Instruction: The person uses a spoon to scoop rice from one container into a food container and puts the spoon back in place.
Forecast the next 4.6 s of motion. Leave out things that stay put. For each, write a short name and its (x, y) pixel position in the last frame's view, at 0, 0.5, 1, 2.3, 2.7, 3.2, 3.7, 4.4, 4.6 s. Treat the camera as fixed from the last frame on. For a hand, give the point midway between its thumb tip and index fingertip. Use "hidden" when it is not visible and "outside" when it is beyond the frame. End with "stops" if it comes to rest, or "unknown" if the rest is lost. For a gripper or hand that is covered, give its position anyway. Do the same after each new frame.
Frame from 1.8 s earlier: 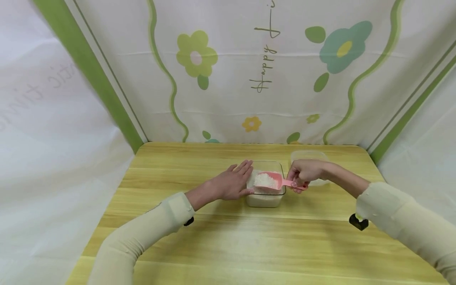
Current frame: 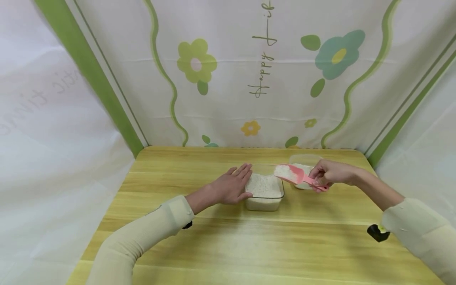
pink plastic scoop: (298, 176) (310, 175) (322, 175) (339, 176) (341, 176) (340, 174) (339, 172) stops
right hand: (319, 188) (330, 190) (338, 190) (356, 190) (358, 190) (356, 187) (357, 185) (355, 182) (355, 180)

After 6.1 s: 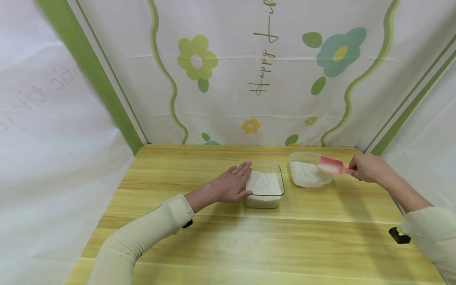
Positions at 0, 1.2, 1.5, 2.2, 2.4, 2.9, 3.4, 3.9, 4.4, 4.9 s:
pink plastic scoop: (338, 167) (334, 159) (329, 158) (299, 166) (292, 166) (276, 168) (262, 174) (268, 183) (269, 183) (272, 181)
right hand: (356, 177) (354, 167) (347, 167) (321, 172) (315, 171) (297, 164) (274, 171) (282, 179) (286, 187) (287, 189)

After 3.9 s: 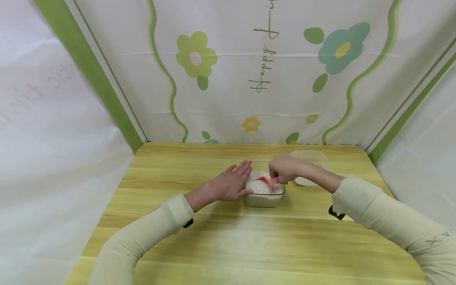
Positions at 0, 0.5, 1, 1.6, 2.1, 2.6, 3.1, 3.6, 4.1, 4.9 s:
pink plastic scoop: (269, 182) (269, 183) (273, 180) (276, 177) (280, 175) (286, 174) (299, 172) (313, 169) (324, 169) (332, 168)
right hand: (283, 179) (287, 186) (288, 189) (290, 187) (293, 185) (299, 185) (311, 184) (325, 181) (336, 180) (346, 176)

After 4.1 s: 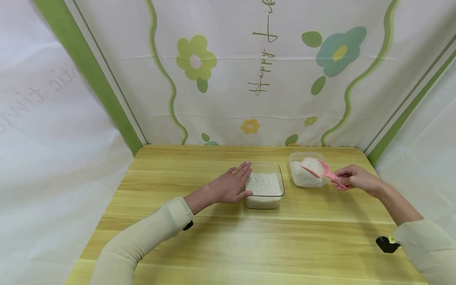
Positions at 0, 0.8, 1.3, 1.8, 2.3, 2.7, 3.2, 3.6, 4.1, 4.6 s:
pink plastic scoop: (323, 170) (330, 170) (330, 170) (331, 169) (334, 169) (336, 169) (337, 169) (339, 168) (340, 167) (340, 165)
right hand: (335, 181) (344, 177) (345, 176) (345, 175) (348, 174) (350, 173) (353, 172) (354, 171) stops

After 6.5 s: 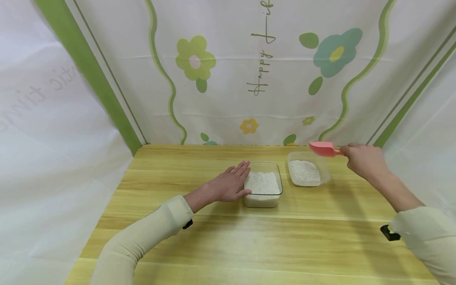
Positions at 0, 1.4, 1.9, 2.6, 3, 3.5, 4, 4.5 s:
pink plastic scoop: (329, 150) (263, 166) (263, 176) (268, 181) (268, 181) (268, 180) (270, 179) (274, 177)
right hand: (349, 155) (274, 171) (272, 171) (279, 175) (279, 180) (284, 182) (285, 182) (288, 181)

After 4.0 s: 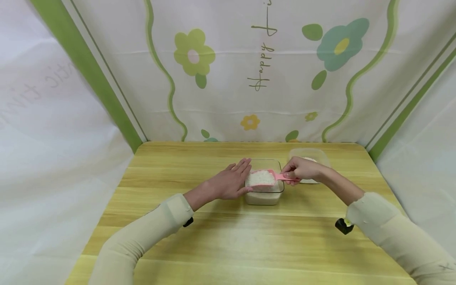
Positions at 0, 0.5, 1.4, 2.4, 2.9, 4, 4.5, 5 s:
pink plastic scoop: (271, 177) (275, 175) (283, 172) (306, 165) (317, 164) (330, 162) stops
right hand: (287, 181) (290, 179) (297, 177) (320, 172) (331, 171) (343, 167) stops

